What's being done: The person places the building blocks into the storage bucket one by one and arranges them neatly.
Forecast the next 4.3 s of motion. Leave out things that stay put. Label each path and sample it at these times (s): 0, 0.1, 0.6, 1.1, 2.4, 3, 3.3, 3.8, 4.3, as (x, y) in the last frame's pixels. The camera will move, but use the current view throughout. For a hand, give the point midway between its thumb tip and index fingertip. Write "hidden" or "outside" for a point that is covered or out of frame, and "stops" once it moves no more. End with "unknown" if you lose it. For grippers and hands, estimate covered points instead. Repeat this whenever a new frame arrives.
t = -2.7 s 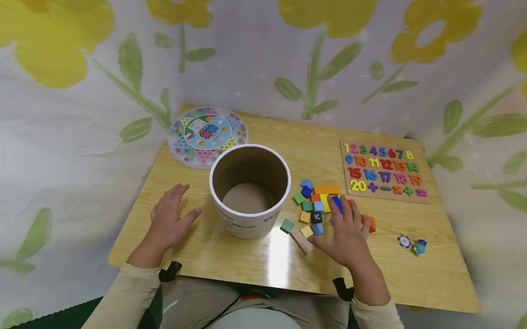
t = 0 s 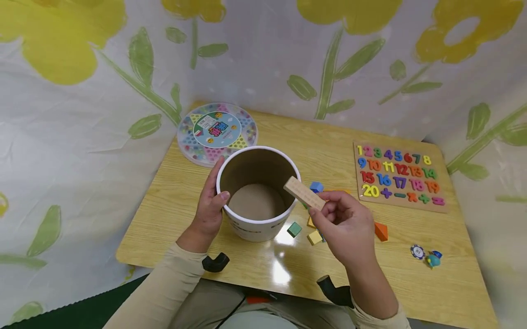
plain wooden plank block: (305, 195) (293, 192) (272, 206) stops
light blue cube: hidden hidden hidden (325, 234) (328, 226) (309, 194) (288, 188) (263, 201) (239, 214)
right hand: (308, 205) (296, 201) (298, 197) (318, 225) (319, 225) (302, 198) (281, 192) (306, 205) (309, 234)

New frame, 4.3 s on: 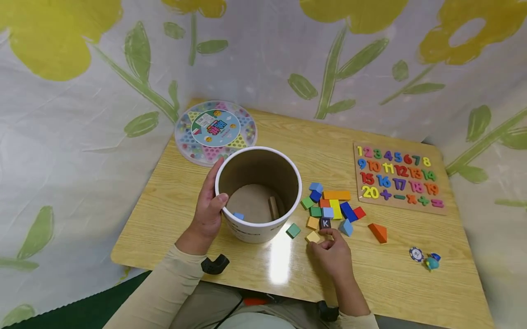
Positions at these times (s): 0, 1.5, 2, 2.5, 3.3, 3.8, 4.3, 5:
yellow cube: (313, 238) (329, 209) (282, 183) (252, 192) stops
green cube: (293, 230) (293, 230) (293, 230) (293, 230) (292, 229) (295, 228) (323, 200) (293, 176)
right hand: (308, 236) (319, 210) (278, 187) (299, 195) (285, 228) (288, 226) (314, 200) (286, 178)

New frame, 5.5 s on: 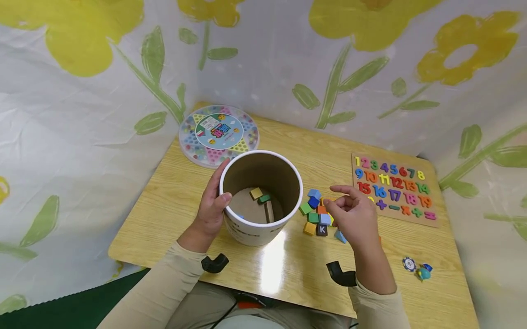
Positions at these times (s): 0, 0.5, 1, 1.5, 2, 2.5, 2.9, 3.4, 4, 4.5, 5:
light blue triangular block: (340, 237) (341, 233) (341, 229) (340, 231) (342, 232) (340, 235) (340, 233) (330, 189) (247, 202) stops
right hand: (319, 195) (326, 217) (326, 225) (326, 230) (328, 230) (328, 235) (330, 232) (316, 192) (298, 178) (322, 217) (322, 219)

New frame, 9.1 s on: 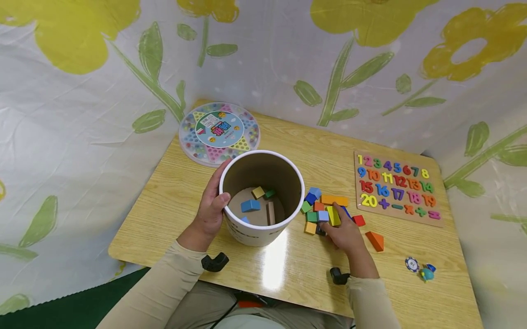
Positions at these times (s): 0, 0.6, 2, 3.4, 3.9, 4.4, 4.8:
long yellow block: (333, 216) (333, 217) (331, 217) (332, 217) (336, 220) (342, 211) (334, 194)
right hand: (320, 211) (320, 213) (319, 213) (320, 213) (325, 219) (332, 209) (324, 192)

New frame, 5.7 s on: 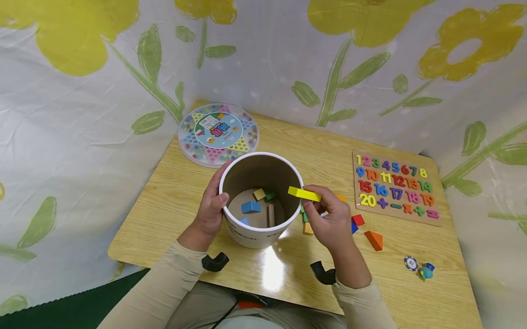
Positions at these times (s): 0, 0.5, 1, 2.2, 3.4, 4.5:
long yellow block: (304, 194) (296, 195) (272, 212) stops
black letter K cube: hidden hidden hidden (330, 228) (302, 192) (266, 223)
right hand: (298, 196) (294, 197) (306, 202) (318, 226) (290, 192) (320, 209)

